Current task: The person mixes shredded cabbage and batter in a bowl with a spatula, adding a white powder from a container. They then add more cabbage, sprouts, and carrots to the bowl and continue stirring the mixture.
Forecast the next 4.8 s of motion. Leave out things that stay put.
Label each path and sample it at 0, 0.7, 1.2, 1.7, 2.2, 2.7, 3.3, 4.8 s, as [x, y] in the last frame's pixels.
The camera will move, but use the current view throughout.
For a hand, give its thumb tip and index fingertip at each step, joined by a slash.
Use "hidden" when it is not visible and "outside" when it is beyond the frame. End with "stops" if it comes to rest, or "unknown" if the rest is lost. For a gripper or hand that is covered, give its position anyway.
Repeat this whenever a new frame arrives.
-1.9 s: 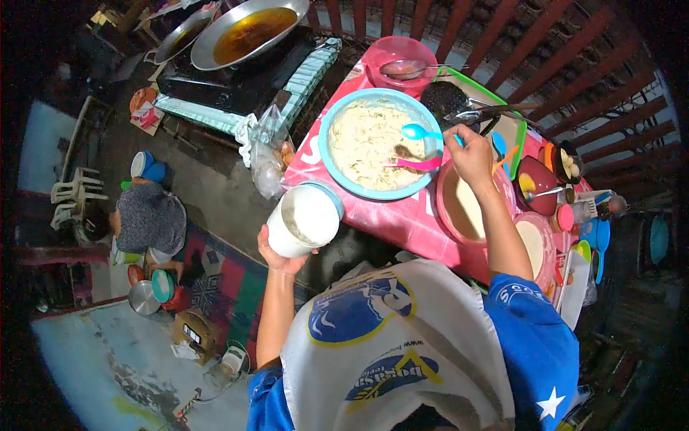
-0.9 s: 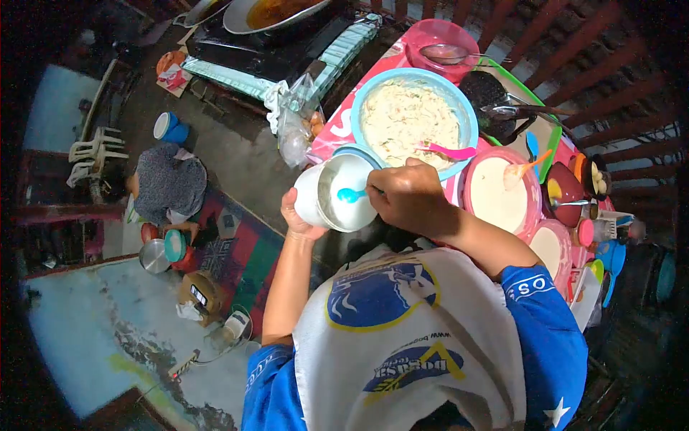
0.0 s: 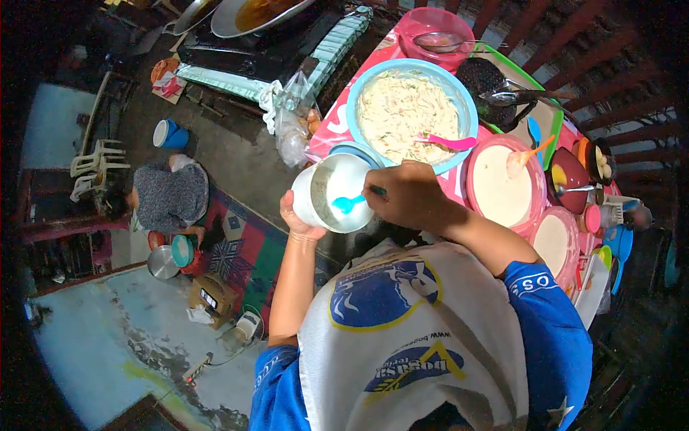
white plastic powder container: [333, 194] [319, 196] [340, 193] [372, 219] [411, 246] [533, 225] [640, 201] hidden
small blue plastic spoon: [354, 200] [414, 102] [341, 193] [384, 211] hidden hidden hidden hidden
light blue container lid: [354, 149] [354, 149] [383, 173] [417, 204] [442, 241] [563, 211] [651, 206] hidden
left hand: [281, 192]/[321, 164] [273, 200]/[310, 177] [294, 188]/[341, 165] [315, 206]/[372, 191] [372, 211]/[418, 209] [507, 188]/[521, 198] unknown
right hand: [373, 192]/[376, 191] [434, 111]/[438, 113] [349, 195]/[343, 175] [418, 186]/[417, 173] [441, 237]/[451, 218] [561, 220]/[577, 197] [639, 200]/[655, 202] [437, 74]/[440, 68]

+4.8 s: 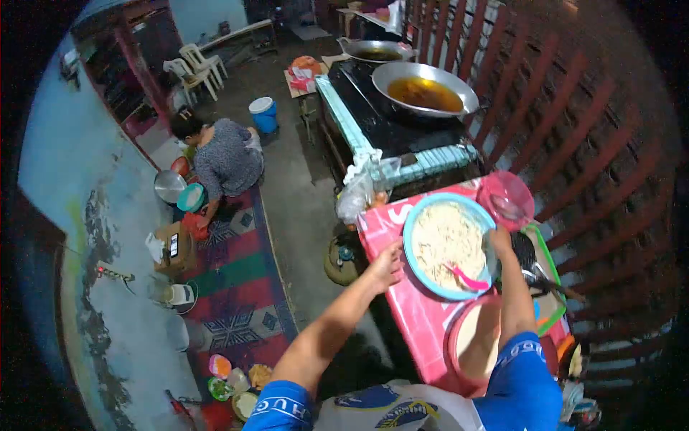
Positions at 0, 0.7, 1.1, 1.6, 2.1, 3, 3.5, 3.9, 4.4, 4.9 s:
large light blue mixing bowl of batter: [450, 246] [421, 256] [415, 257] [373, 329] [350, 302] [344, 310] stops
pink plastic spatula: [465, 278] [462, 290] [464, 266] [411, 330] [383, 309] [373, 323] stops
left hand: [397, 240]/[401, 247] [374, 300]/[372, 300] [422, 289]/[404, 313] [376, 365]/[376, 370] [340, 338]/[338, 345] [339, 380]/[330, 379] [343, 386]/[335, 385] [341, 386]/[333, 385] [337, 383]/[330, 380] [326, 380]/[323, 376]
right hand: [490, 228]/[495, 226] [462, 178]/[459, 179] [416, 196]/[417, 204] [365, 285]/[366, 287] [353, 262]/[354, 259] [294, 355]/[281, 359] [298, 349]/[280, 353] [304, 346]/[287, 354] [286, 351]/[273, 349] [281, 339]/[272, 338]

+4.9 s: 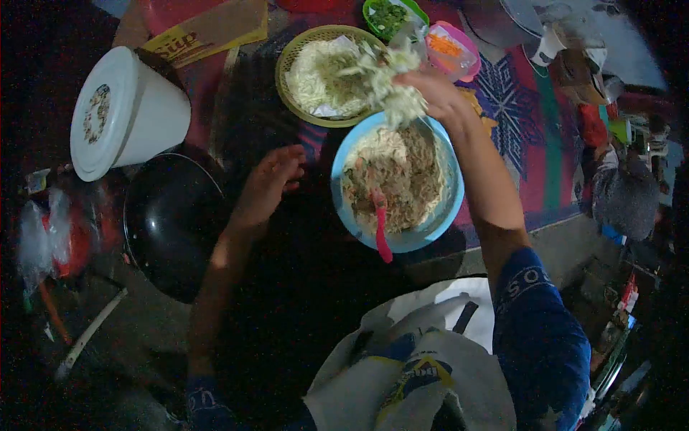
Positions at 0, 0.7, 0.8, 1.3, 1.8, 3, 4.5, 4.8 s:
handful of shredded cabbage: [388, 84] [397, 157] [397, 157] [397, 157] [397, 157] hidden hidden hidden
handful of shredded cabbage: hidden hidden hidden [340, 87] [344, 85] [413, 161] hidden hidden
handful of shredded carrots: hidden hidden hidden hidden hidden hidden [455, 50] [482, 88]
left hand: [295, 159]/[300, 151] [297, 151]/[301, 148] [291, 159]/[294, 151] [282, 151]/[287, 143] [287, 157]/[293, 148] [270, 144]/[281, 136] [296, 151]/[298, 145] [290, 158]/[294, 150]
right hand: [387, 81]/[379, 67] [379, 101]/[368, 82] [367, 84]/[351, 66] [350, 107]/[340, 83] [347, 100]/[340, 87] [438, 138]/[434, 129] [474, 38]/[468, 35] [495, 79]/[485, 67]

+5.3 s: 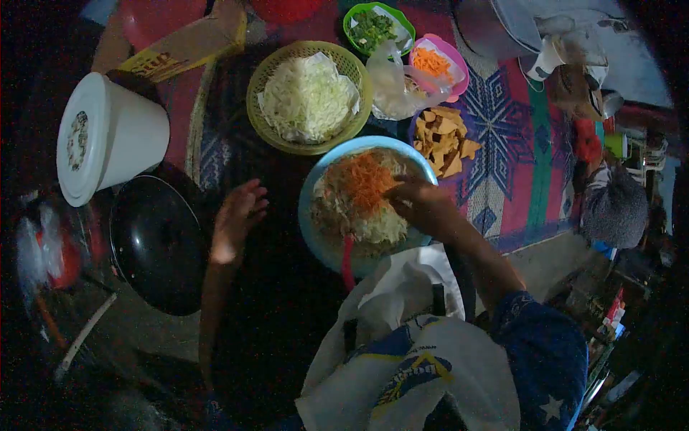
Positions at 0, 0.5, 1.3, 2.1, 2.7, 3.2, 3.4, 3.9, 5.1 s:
handful of shredded carrots: [366, 181] [371, 182] [371, 182] [371, 182] [371, 182] [371, 182] [371, 182] [373, 182] [388, 176]
handful of bean sprouts: hidden hidden hidden hidden [442, 104] [343, 209] [343, 209] [354, 193] [373, 168]
left hand: [247, 192]/[254, 181] [248, 192]/[257, 185] [223, 202]/[232, 191] [241, 206]/[250, 196] [245, 195]/[254, 187] [247, 209]/[256, 193] [251, 200]/[264, 188] [298, 180]/[302, 172] [326, 144]/[331, 145]
right hand: [398, 201]/[389, 193] [344, 279]/[342, 266] [415, 96]/[412, 82] [408, 96]/[410, 83] [455, 109]/[455, 102] [395, 238]/[386, 225] [349, 302]/[335, 294] [420, 246]/[438, 238] [428, 263]/[429, 259]

